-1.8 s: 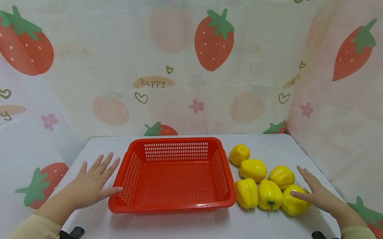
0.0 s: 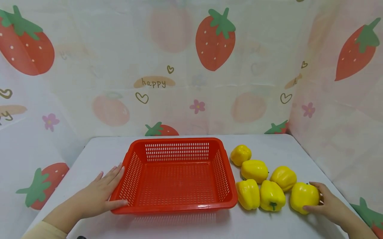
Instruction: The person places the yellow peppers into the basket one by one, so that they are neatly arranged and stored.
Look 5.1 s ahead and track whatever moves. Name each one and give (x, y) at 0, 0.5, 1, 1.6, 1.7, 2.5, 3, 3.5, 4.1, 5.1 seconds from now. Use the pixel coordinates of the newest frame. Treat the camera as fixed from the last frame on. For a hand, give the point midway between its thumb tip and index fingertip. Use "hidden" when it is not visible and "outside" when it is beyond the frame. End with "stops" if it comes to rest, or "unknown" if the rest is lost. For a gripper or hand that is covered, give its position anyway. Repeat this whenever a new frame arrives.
yellow bell pepper: (304, 198) (304, 196) (304, 196) (309, 182) (307, 180) (275, 153) (255, 144) (238, 141) (210, 140) (173, 152)
right hand: (295, 187) (295, 187) (296, 187) (301, 176) (298, 173) (268, 147) (249, 141) (233, 138) (206, 137) (172, 148)

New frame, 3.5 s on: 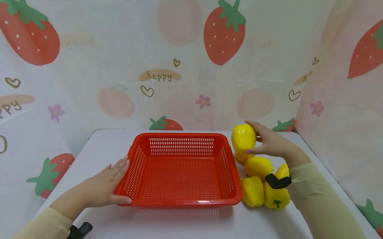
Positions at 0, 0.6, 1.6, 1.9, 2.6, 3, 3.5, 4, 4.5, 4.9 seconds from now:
yellow bell pepper: (244, 137) (216, 136) (178, 147) (172, 149) (158, 152) (154, 152) (152, 156) (151, 158) (151, 161) (152, 165)
right hand: (239, 135) (212, 133) (176, 142) (171, 145) (158, 150) (154, 149) (153, 152) (153, 155) (153, 156) (156, 152)

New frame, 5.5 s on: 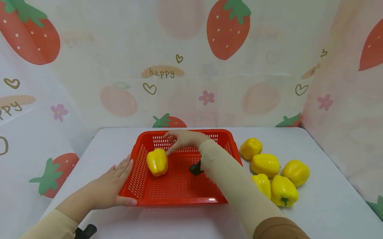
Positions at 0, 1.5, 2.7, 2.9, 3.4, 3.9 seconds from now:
right hand: (164, 144) (210, 125) (271, 137) (279, 142) (292, 151) (297, 158)

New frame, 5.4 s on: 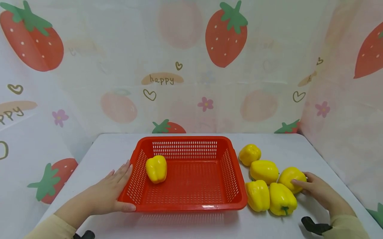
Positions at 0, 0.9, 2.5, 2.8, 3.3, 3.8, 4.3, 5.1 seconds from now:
yellow bell pepper: (292, 180) (295, 179) (294, 178) (297, 171) (294, 162) (282, 149) (264, 138) (235, 133)
right hand: (285, 173) (285, 171) (288, 170) (290, 165) (286, 157) (274, 145) (257, 134) (230, 131)

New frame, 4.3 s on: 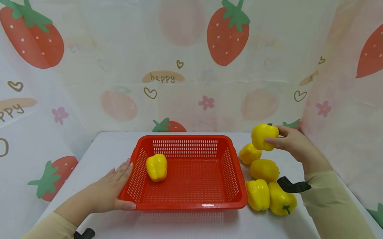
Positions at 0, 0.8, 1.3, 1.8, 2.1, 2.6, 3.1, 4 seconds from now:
yellow bell pepper: (264, 137) (236, 132) (214, 136) (194, 140) (187, 143) (180, 150) (177, 160) (176, 163)
right hand: (258, 133) (230, 130) (210, 133) (191, 137) (185, 141) (179, 148) (176, 153) (176, 156)

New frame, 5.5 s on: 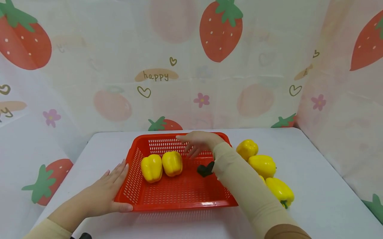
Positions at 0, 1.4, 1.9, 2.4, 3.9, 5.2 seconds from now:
right hand: (177, 139) (220, 128) (247, 134) (263, 146) (269, 182) (268, 181)

